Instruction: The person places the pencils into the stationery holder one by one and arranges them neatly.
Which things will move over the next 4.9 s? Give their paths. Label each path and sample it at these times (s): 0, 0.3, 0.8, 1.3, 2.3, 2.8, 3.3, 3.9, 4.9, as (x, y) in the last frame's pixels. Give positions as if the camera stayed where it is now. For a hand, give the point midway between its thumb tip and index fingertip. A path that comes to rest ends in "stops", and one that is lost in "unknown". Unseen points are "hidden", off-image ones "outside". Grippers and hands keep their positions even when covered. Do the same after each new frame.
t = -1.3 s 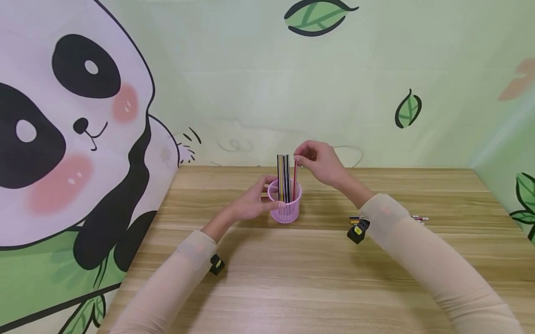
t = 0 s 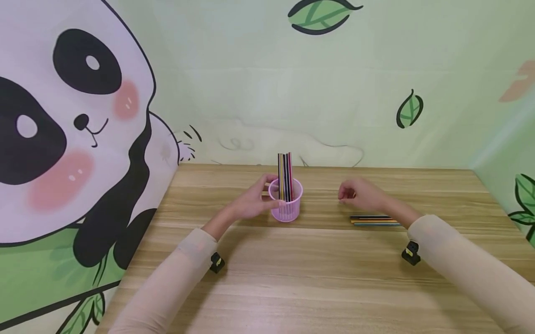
dark navy pencil: (384, 216) (384, 216) (383, 217) (380, 211) (331, 173) (312, 160) (297, 168) (291, 177) (295, 176)
right hand: (331, 198) (343, 207) (344, 213) (343, 204) (318, 150) (308, 136) (297, 143) (288, 161) (300, 172)

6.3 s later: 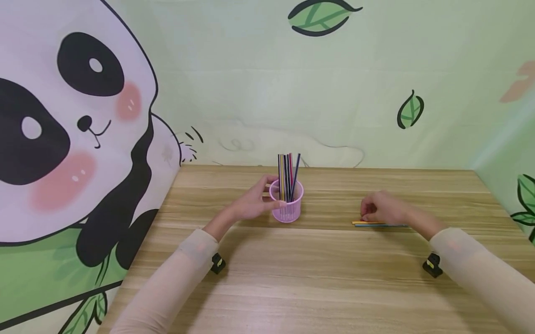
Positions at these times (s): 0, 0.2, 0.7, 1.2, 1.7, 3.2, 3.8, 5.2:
dark red pencil: (394, 221) (394, 220) (387, 214) (366, 190) (332, 166) (292, 179) (288, 178) (284, 177)
right hand: (352, 215) (352, 214) (350, 206) (343, 172) (328, 146) (288, 164) (286, 166) (336, 218)

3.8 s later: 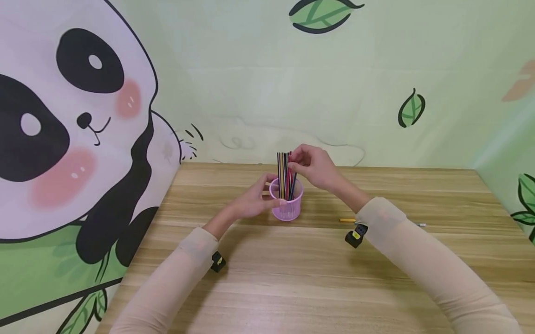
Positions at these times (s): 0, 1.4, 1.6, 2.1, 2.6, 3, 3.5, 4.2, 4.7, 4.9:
yellow pencil: (374, 221) (374, 221) (374, 222) (373, 220) (359, 198) (346, 173) (318, 159) (301, 169) (299, 175) (298, 175)
right hand: (286, 164) (336, 216) (337, 217) (336, 213) (334, 188) (331, 161) (319, 139) (303, 150) (297, 160) (297, 163)

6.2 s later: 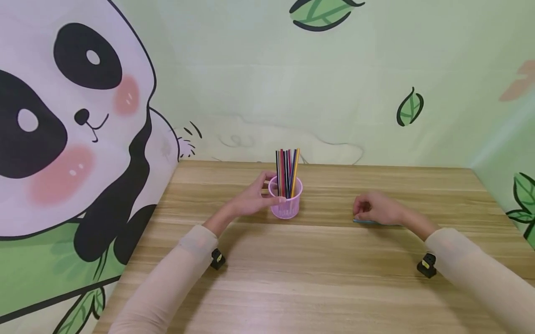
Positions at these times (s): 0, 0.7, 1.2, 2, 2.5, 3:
teal pencil: (388, 223) (382, 223) (350, 201) (302, 157) (291, 173) (286, 175)
right hand: (345, 214) (343, 208) (330, 175) (306, 134) (287, 154) (279, 162)

